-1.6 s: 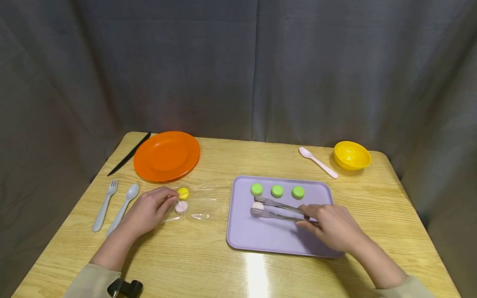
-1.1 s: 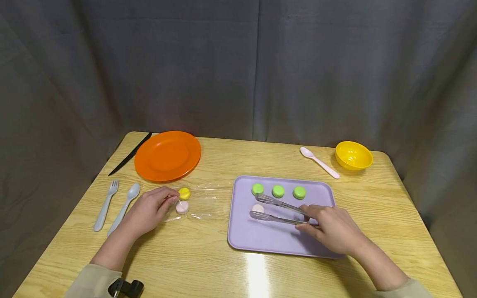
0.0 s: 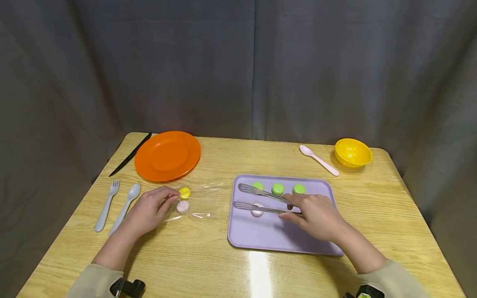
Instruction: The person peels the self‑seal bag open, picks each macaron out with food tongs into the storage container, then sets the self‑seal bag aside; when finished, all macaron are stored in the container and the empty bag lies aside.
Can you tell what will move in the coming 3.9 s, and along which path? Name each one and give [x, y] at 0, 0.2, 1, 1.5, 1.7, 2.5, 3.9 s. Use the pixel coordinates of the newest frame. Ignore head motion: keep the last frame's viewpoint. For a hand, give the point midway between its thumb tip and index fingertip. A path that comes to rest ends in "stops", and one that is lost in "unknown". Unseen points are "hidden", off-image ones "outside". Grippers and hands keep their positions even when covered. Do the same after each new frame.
metal food tongs: [271, 204] [265, 202] [242, 201] [231, 199] [227, 198] [216, 193] [212, 207]
right hand: [279, 206] [272, 204] [251, 204] [240, 203] [235, 201] [224, 197] [224, 204]

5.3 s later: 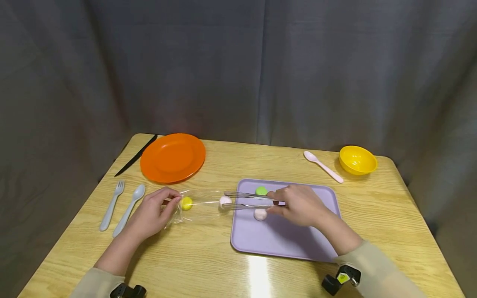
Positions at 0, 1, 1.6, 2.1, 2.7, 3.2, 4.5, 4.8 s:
metal food tongs: [258, 201] [299, 202] [321, 214] [322, 217] [315, 210] [284, 213] [226, 203] [218, 203]
pink macaron: [225, 202] [265, 197] [284, 207] [284, 214] stops
right hand: [269, 205] [305, 205] [326, 216] [327, 219] [320, 217] [291, 216] [234, 207] [230, 209]

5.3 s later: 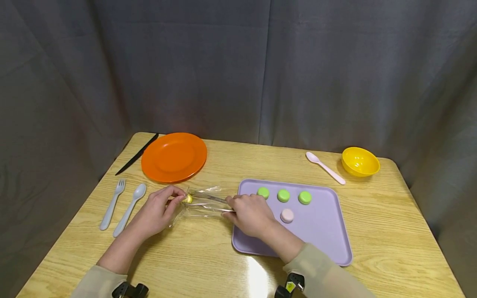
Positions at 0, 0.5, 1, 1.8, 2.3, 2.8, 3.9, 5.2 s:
metal food tongs: [218, 204] [222, 206] [223, 206] [217, 204] [230, 207] [258, 209] [340, 222] hidden
yellow macaron: [189, 199] [191, 202] [189, 200] [190, 200] [200, 203] [227, 204] [303, 210] [307, 218]
right hand: [230, 209] [235, 210] [235, 211] [229, 210] [239, 210] [268, 213] [344, 229] unknown

